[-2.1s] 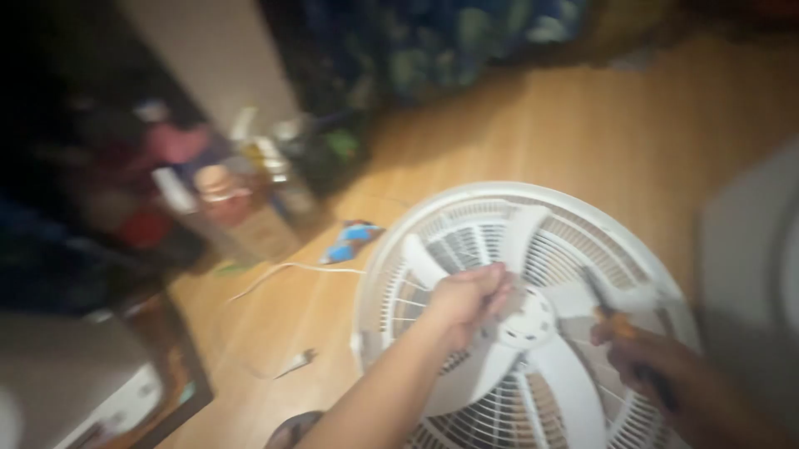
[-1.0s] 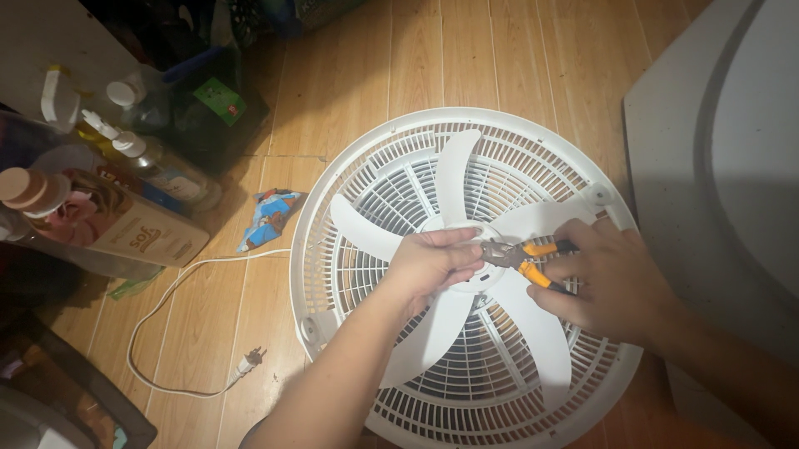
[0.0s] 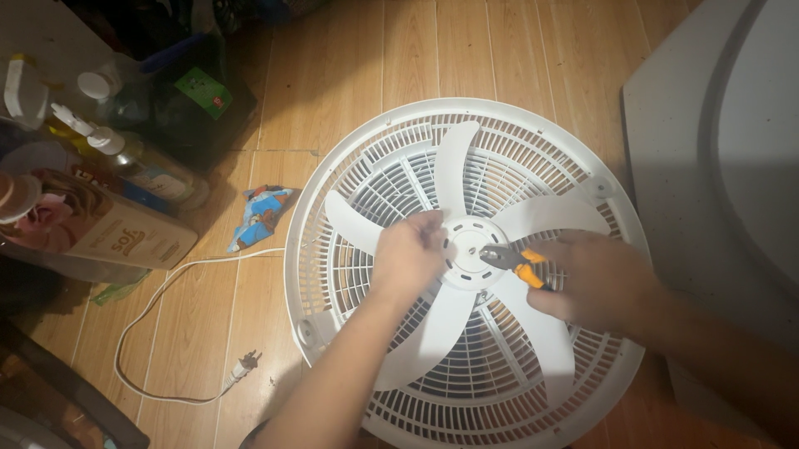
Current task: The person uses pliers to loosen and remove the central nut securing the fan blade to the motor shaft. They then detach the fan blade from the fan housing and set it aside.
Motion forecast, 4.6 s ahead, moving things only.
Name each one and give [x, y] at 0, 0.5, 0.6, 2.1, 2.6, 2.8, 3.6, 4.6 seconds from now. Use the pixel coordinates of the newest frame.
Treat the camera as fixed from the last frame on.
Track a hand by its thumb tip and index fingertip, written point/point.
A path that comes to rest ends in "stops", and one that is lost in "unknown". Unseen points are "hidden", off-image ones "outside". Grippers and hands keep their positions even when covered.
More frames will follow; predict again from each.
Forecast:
orange and black pliers: [521, 263] [509, 260] [509, 260] [506, 257] [503, 258] [502, 254] [524, 248] [513, 252]
left hand: [440, 236]/[442, 219] [435, 247]/[439, 227] [437, 250]/[442, 228] [417, 272]/[410, 215] [502, 339]/[468, 310] [464, 302]/[448, 300] [458, 262]/[447, 240] [467, 247]/[475, 231]
right hand: [537, 298]/[532, 249] [521, 294]/[519, 245] [522, 293]/[521, 247] [514, 288]/[524, 255] [510, 285]/[532, 272] [506, 283]/[532, 271] [537, 276]/[547, 256] [529, 284]/[541, 266]

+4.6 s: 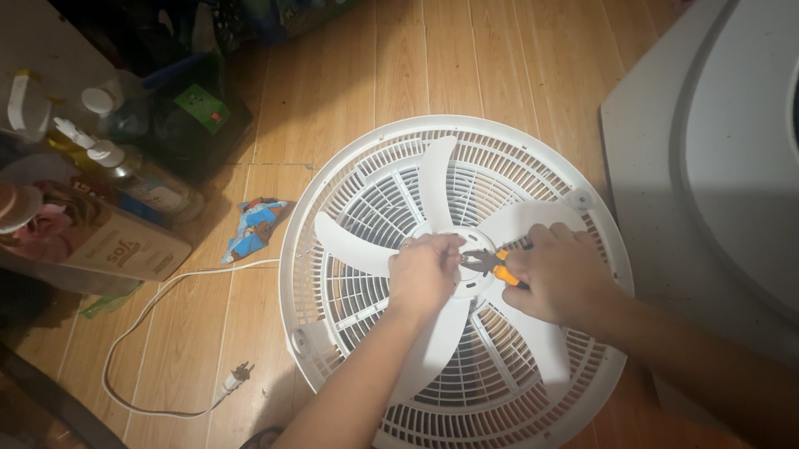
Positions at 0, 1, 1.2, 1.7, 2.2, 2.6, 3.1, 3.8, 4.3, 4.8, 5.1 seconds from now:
orange and black pliers: [497, 264] [494, 265] [493, 266] [486, 268] [508, 265] [534, 260] [518, 250] [509, 263] [499, 261] stops
left hand: [453, 260]/[461, 245] [460, 260]/[448, 233] [458, 257]/[447, 230] [461, 258]/[450, 237] [463, 261]/[452, 237] [467, 263]/[459, 234] [469, 264]/[459, 226] [462, 264]/[460, 223] [440, 248]/[449, 215] [456, 254]/[457, 228] [462, 253]/[457, 229]
right hand: [512, 296]/[523, 278] [516, 294]/[514, 257] [521, 297]/[511, 255] [503, 290]/[508, 264] [538, 305]/[527, 263] [540, 293]/[547, 256] [529, 278]/[518, 263] [525, 299]/[544, 289] [515, 295]/[529, 285] [516, 293]/[521, 279] [514, 294]/[518, 278]

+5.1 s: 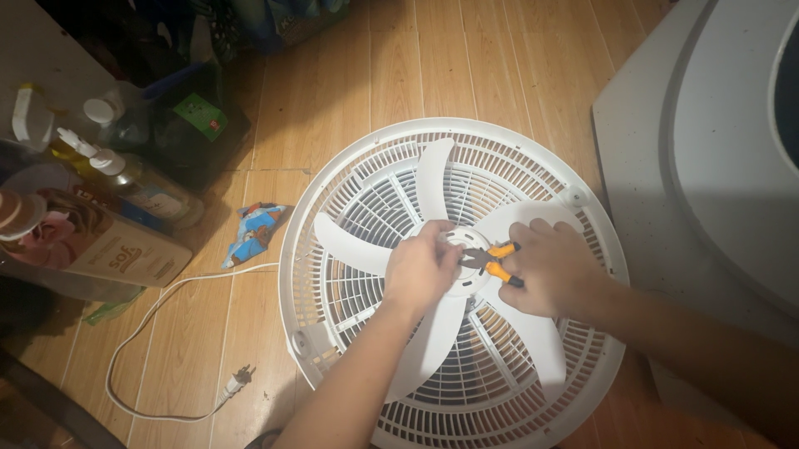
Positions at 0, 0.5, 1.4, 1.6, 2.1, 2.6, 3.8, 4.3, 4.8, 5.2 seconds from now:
white five-wing fan blade: [459, 261] [457, 261] [460, 261] [460, 260] [461, 261] [461, 262] [463, 259] [462, 258] [465, 259] [476, 257]
right hand: [510, 292]/[512, 275] [510, 297]/[507, 278] [513, 295]/[519, 280] [513, 294]/[522, 277] [515, 298]/[515, 265] [519, 297]/[515, 270] [520, 294]/[518, 269] [516, 289]/[507, 264] [516, 278]/[498, 245] [515, 279]/[505, 243]

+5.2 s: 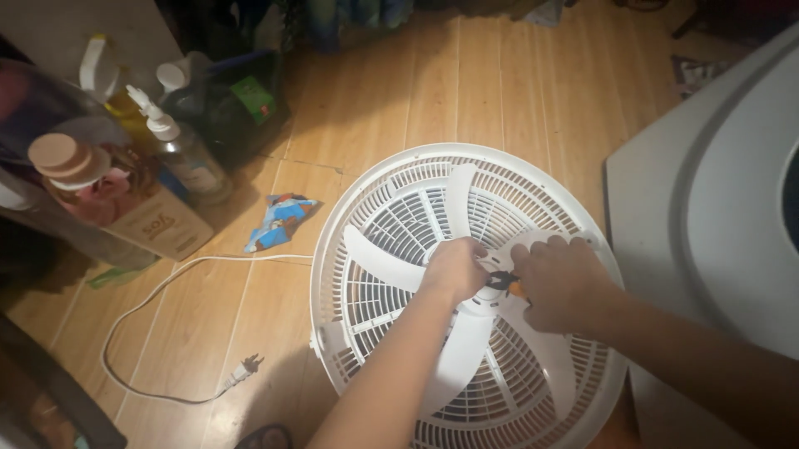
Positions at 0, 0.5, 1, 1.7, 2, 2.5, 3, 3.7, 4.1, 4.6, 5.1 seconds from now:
orange and black pliers: [511, 283] [487, 286] [458, 298] [440, 295] [446, 296] [501, 294] [605, 366] [557, 328] [553, 314] stops
blue patterned cloth: [280, 221] [280, 221] [280, 221] [280, 221] [280, 221] [280, 221] [280, 221] [292, 202] [388, 158] [490, 261] [496, 322]
left hand: [481, 275]/[483, 253] [479, 269]/[485, 256] [432, 287]/[424, 275] [459, 276]/[447, 255] [462, 271]/[461, 269] [458, 240]/[463, 227] [471, 299]/[487, 259] [310, 208]/[299, 197] [371, 170]/[371, 153] [462, 311]/[475, 233] [456, 311]/[479, 240]
right hand: [540, 309]/[533, 273] [534, 303]/[539, 291] [521, 299]/[527, 283] [515, 297]/[528, 282] [524, 296]/[531, 274] [539, 290]/[563, 290] [612, 377]/[623, 389] [558, 356]/[570, 359] [551, 252]/[558, 237] [488, 271]/[479, 261] [497, 312]/[518, 321]

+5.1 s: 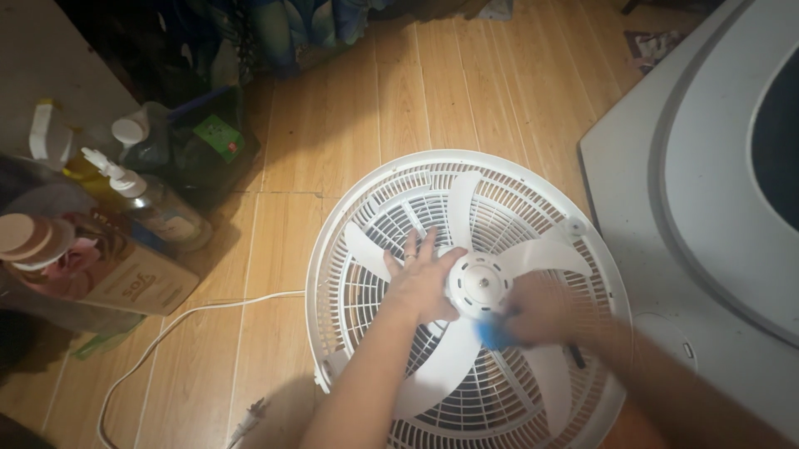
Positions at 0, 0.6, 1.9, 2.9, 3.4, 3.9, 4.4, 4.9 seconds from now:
blue patterned cloth: [494, 332] [490, 299] [256, 241] [264, 293] [264, 293] [286, 205] [392, 272] [383, 300]
left hand: [453, 327]/[464, 251] [461, 329]/[461, 253] [266, 233]/[263, 218] [463, 326]/[453, 246] [306, 231]/[279, 222] [292, 209]/[284, 211] [437, 293]/[434, 276] [433, 298]/[427, 295]
right hand: [493, 322]/[515, 325] [494, 320]/[484, 304] [480, 290]/[474, 272] [474, 296]/[474, 280] stops

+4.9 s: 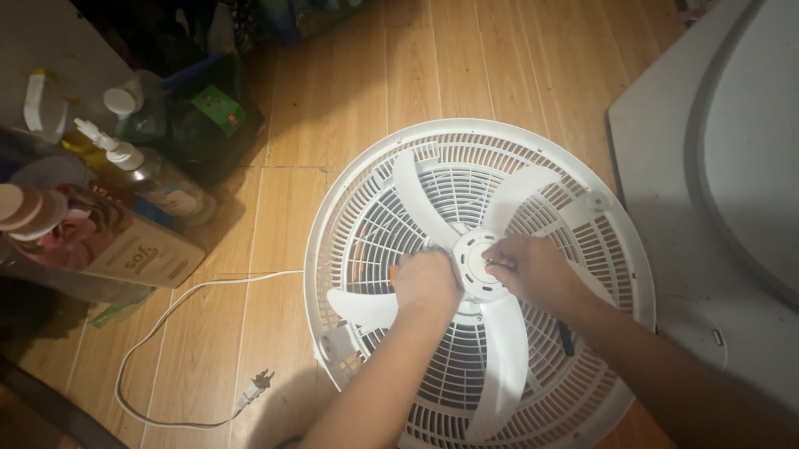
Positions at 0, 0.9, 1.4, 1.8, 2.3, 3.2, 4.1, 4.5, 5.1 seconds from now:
blue patterned cloth: [396, 273] [594, 384] [541, 382] [491, 380] [431, 260] [292, 236] stops
left hand: [448, 273]/[441, 270] [567, 388]/[575, 382] [483, 298]/[482, 298] [493, 355]/[485, 334] [460, 284]/[455, 280] [335, 206]/[310, 191] [491, 294]/[470, 225] stops

